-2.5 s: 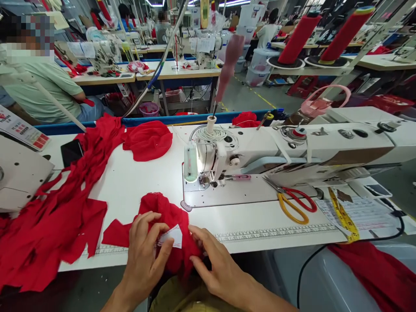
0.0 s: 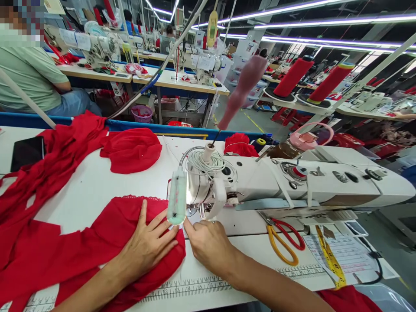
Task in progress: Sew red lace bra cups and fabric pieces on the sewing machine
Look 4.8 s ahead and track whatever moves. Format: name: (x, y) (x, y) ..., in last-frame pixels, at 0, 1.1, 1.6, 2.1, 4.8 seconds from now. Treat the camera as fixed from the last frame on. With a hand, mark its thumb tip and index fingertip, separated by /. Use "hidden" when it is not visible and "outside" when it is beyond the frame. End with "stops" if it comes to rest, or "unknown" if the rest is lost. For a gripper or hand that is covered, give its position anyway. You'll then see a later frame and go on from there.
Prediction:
red lace bra with white label: (120, 238) (127, 228) (134, 219) (132, 219) (128, 204)
left hand: (174, 234)/(180, 227) (176, 221)/(181, 218) (178, 220)/(184, 216) (179, 218)/(184, 212) unknown
right hand: (196, 230)/(184, 219) (205, 231)/(187, 226) (205, 231)/(188, 225) (206, 232)/(189, 224) (207, 226)/(199, 227)

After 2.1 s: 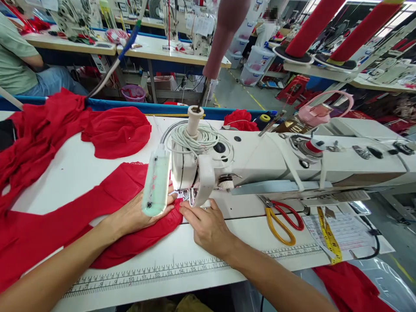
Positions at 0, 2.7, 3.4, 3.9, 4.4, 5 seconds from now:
red lace bra with white label: (117, 208) (112, 192) (94, 215) outside (164, 248) (169, 236)
right hand: (199, 217)/(181, 210) (200, 211)/(192, 212) (202, 209)/(185, 204) unknown

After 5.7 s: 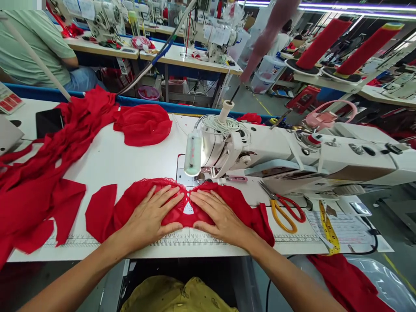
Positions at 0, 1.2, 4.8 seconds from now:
red lace bra with white label: (187, 208) (187, 208) (185, 219)
left hand: (180, 224)/(183, 195) (179, 223)/(184, 194) (177, 218)/(187, 213)
right hand: (194, 225)/(189, 197) (195, 231)/(190, 194) (206, 218)/(197, 212)

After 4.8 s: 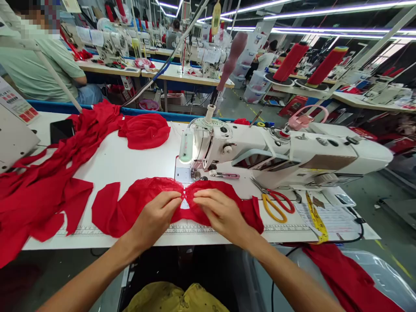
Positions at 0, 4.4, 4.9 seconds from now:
right hand: (200, 204)/(192, 200) outside (274, 245)/(263, 246)

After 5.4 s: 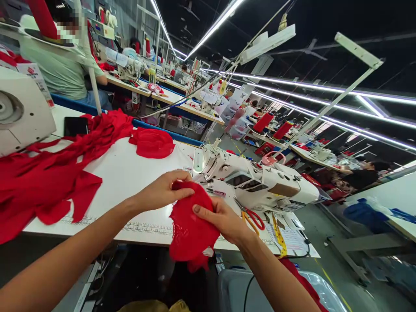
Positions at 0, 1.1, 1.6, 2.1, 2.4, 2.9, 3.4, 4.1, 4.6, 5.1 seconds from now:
red lace bra with white label: (193, 224) (204, 198) (155, 170) (153, 172) (155, 170) (158, 170) (166, 166) stops
left hand: (197, 190)/(190, 189) (164, 195)/(166, 194) (164, 145)/(165, 148) (177, 200)/(185, 197) (179, 205)/(185, 198) (181, 200)/(183, 187) (190, 192)/(189, 185) (177, 199)/(187, 193) (181, 192)/(190, 189) (181, 194)/(191, 191)

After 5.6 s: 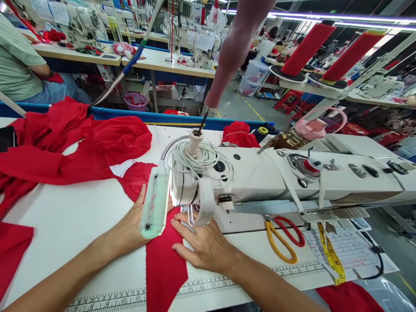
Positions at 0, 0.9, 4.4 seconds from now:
red lace bra with white label: (133, 182) (123, 187) hidden
left hand: (163, 218)/(175, 211) (152, 216)/(167, 208) outside

